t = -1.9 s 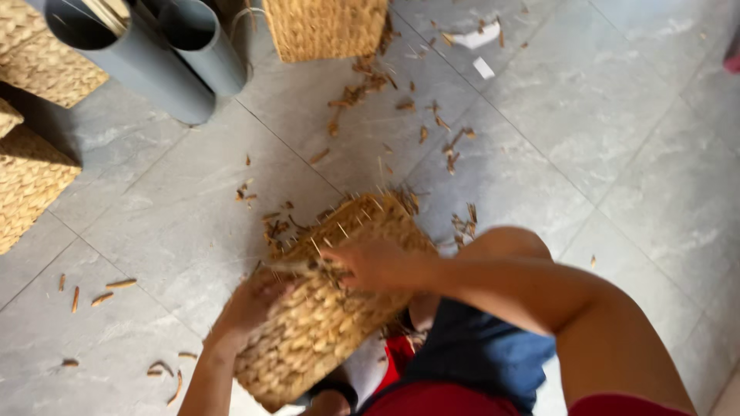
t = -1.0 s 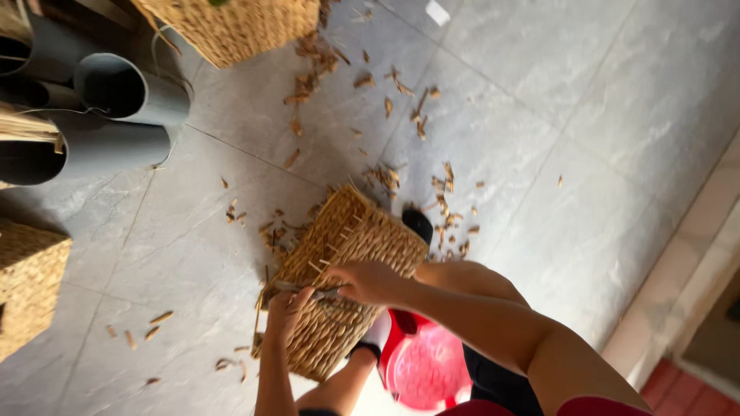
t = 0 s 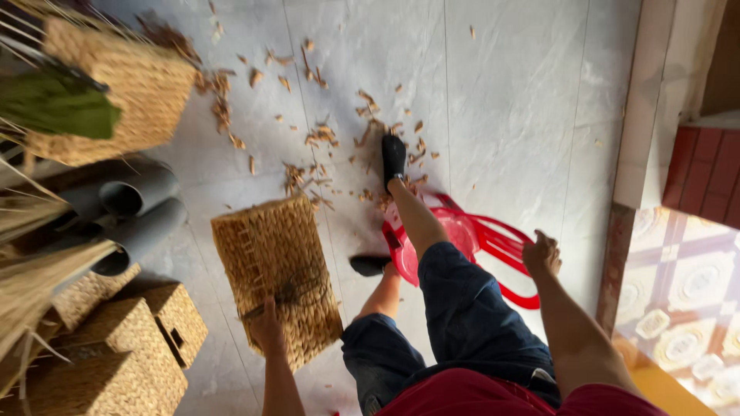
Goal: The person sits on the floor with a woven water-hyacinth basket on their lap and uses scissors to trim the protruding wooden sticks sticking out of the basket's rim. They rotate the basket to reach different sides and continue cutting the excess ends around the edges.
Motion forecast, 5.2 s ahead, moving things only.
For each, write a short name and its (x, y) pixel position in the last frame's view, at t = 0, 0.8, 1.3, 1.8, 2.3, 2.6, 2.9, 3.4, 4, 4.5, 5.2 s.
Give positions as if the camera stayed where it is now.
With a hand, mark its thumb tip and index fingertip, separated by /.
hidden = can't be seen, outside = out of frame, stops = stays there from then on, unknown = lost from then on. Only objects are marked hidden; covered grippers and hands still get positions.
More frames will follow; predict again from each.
rectangular woven water-hyacinth basket: (277, 281) (246, 241) (243, 193) (229, 84) outside outside outside (295, 47) (247, 218) (245, 241) (235, 179)
dark metal scissors: (283, 297) (242, 259) (247, 192) (241, 90) outside outside (338, 2) (326, 49) (282, 204) (268, 226) (253, 140)
left hand: (269, 286)/(273, 293) (216, 238)/(223, 268) (202, 163)/(217, 206) (210, 67)/(214, 118) outside/(273, 12) outside/(308, 5) (311, 4)/(315, 39) (301, 52)/(307, 76) (255, 209)/(262, 219) (235, 235)/(253, 242) (248, 157)/(257, 164)
right hand: (522, 232)/(534, 216) (542, 38)/(533, 30) outside outside outside outside outside outside outside outside outside

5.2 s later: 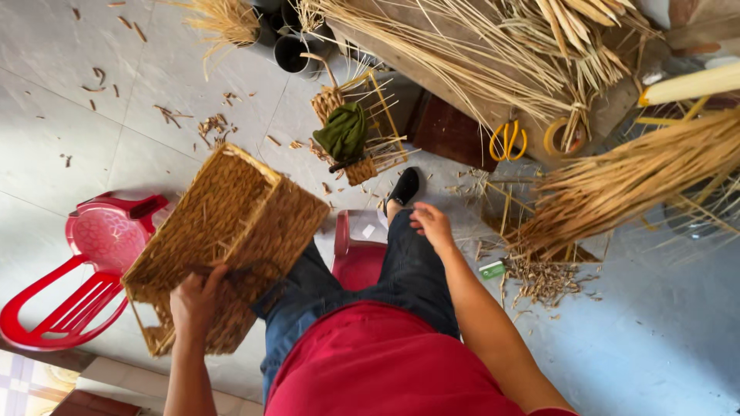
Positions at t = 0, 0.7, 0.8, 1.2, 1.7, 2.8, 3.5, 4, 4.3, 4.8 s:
rectangular woven water-hyacinth basket: (222, 245) (224, 213) (224, 212) (223, 216) (224, 227) (203, 225) (219, 233) (225, 221) (233, 226) (328, 226)
dark metal scissors: (235, 275) (231, 254) (229, 257) (240, 265) (243, 270) (241, 275) (238, 272) (240, 260) (241, 260) (333, 258)
unfinished woven basket with green cloth: (358, 129) (358, 129) (362, 136) (361, 121) (331, 133) (233, 112) stops
dark brown wooden stool: (451, 131) (451, 131) (451, 131) (451, 131) (451, 131) (451, 131) (437, 126) (360, 156) (351, 174) hidden
left hand: (225, 271)/(223, 264) (216, 253)/(211, 245) (215, 256)/(210, 250) (226, 265)/(220, 257) (227, 271)/(221, 269) (209, 279)/(207, 268) (224, 280)/(215, 274) (223, 264)/(217, 260) (223, 259)/(220, 255) (335, 253)/(323, 249)
right hand: (407, 202)/(405, 194) (384, 158)/(382, 161) (383, 165)/(380, 166) (390, 155)/(391, 149) (361, 148)/(351, 142) (337, 113)/(336, 104) (416, 137)/(415, 139) (353, 183)/(348, 185) (350, 223)/(348, 225) (353, 277)/(353, 269)

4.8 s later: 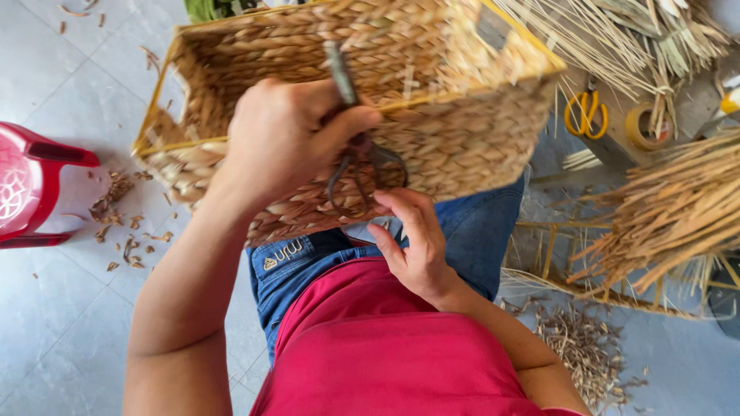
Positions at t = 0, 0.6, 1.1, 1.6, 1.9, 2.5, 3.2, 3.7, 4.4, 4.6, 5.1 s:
rectangular woven water-hyacinth basket: (353, 116) (410, 152) (415, 167) (415, 167) (415, 167) (393, 169) (383, 169) stops
dark metal scissors: (358, 141) (423, 153) (599, 186) (591, 193) (582, 204) (595, 228) (581, 211) (579, 208) (571, 204) (566, 201) (589, 193)
left hand: (370, 117)/(342, 127) (438, 119)/(410, 124) (402, 382)/(418, 365) outside (279, 207)/(249, 171) (274, 209)/(262, 178) (443, 251)/(474, 237) (451, 249)/(474, 235) (446, 248)/(468, 237) (448, 248)/(468, 236) (452, 252)/(472, 240)
right hand: (370, 223)/(381, 191) (409, 204)/(434, 169) (551, 209)/(597, 203) (561, 214)/(600, 206) (554, 223)/(595, 214) (559, 242)/(602, 218) (577, 257)/(585, 206) (579, 247)/(583, 201) (572, 255)/(582, 198) (566, 250)/(573, 194) (578, 238)/(589, 191)

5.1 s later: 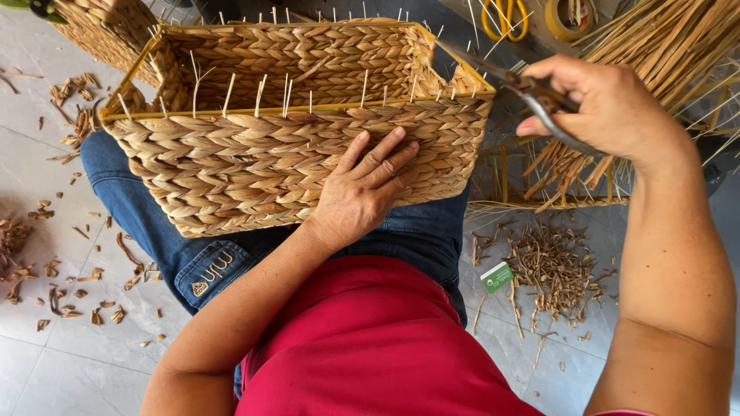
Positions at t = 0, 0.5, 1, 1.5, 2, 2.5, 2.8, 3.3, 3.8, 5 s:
rectangular woven water-hyacinth basket: (298, 125) (299, 123) (303, 121) (302, 120) (306, 117) (304, 115) (306, 113) (307, 114) (309, 111) (311, 109)
dark metal scissors: (518, 84) (474, 100) (473, 95) (451, 102) (446, 102) (441, 98) (432, 94) (445, 83) (390, 107) (382, 105)
left hand: (396, 192)/(413, 172) (393, 192)/(410, 174) (396, 191)/(412, 174) (372, 172)/(390, 152) (373, 174)/(388, 153) (357, 177)/(375, 151) (359, 174)/(376, 151) (346, 178)/(363, 151) (328, 171)/(339, 146) (328, 171)/(336, 149)
right hand: (517, 136)/(518, 83) (482, 154)/(478, 90) (480, 141)/(482, 92) (462, 161)/(458, 94) (458, 148)/(451, 96) (450, 156)/(446, 95) (444, 151)/(439, 92) (450, 141)/(449, 82) (401, 167)/(398, 99) (385, 151)/(391, 104)

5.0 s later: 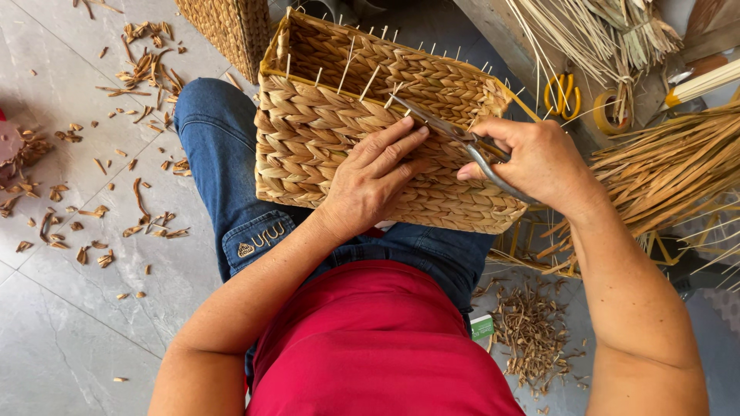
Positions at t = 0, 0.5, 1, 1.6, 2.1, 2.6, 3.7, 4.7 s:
dark metal scissors: (467, 139) (465, 129) (457, 125) (453, 114) (434, 110) (415, 98) (395, 89) (362, 80)
left hand: (404, 179)/(421, 162) (377, 167)/(399, 150) (381, 167)/(397, 149) (362, 159)/(380, 140) (363, 158)/(379, 141) (360, 157)/(374, 139) (357, 154)/(373, 137) (355, 155)/(372, 133)
right hand: (459, 178)/(472, 140) (468, 178)/(475, 131) (459, 166)/(465, 126) (455, 163)/(461, 115) (436, 152)/(438, 111) (423, 149)/(423, 96) (400, 137)/(402, 88) (370, 128)/(371, 76)

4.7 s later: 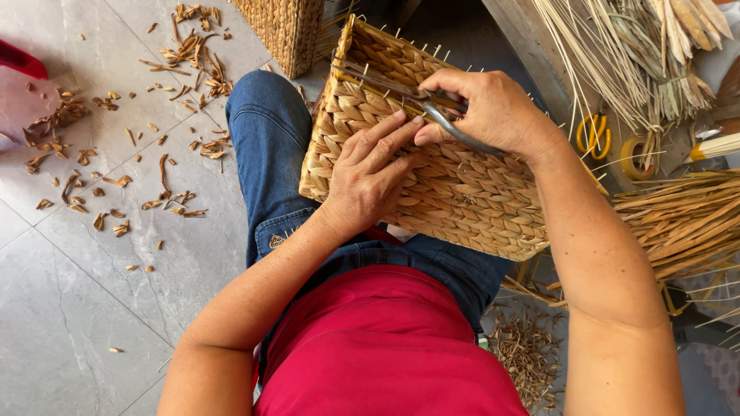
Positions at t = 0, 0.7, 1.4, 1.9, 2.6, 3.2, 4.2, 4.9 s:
rectangular woven water-hyacinth basket: (437, 142) (434, 144) (448, 145) (453, 145) (451, 151) (444, 155) (440, 153) (436, 153)
dark metal scissors: (419, 97) (515, 96) (393, 180) (389, 182) (405, 181) (505, 231) (493, 232) (513, 212)
left hand: (401, 167)/(423, 150) (325, 92)/(333, 68) (360, 103)/(349, 90) (369, 106)/(370, 88) (366, 94)/(349, 91) (471, 147)/(471, 130) (491, 171)/(494, 152) (493, 156)/(497, 152)
right hand: (419, 144)/(426, 94) (488, 121)/(501, 91) (413, 183)/(404, 156) (399, 202)/(405, 162) (428, 202)/(424, 159) (490, 225)/(529, 212) (481, 226)/(514, 212) (496, 229)/(540, 199)

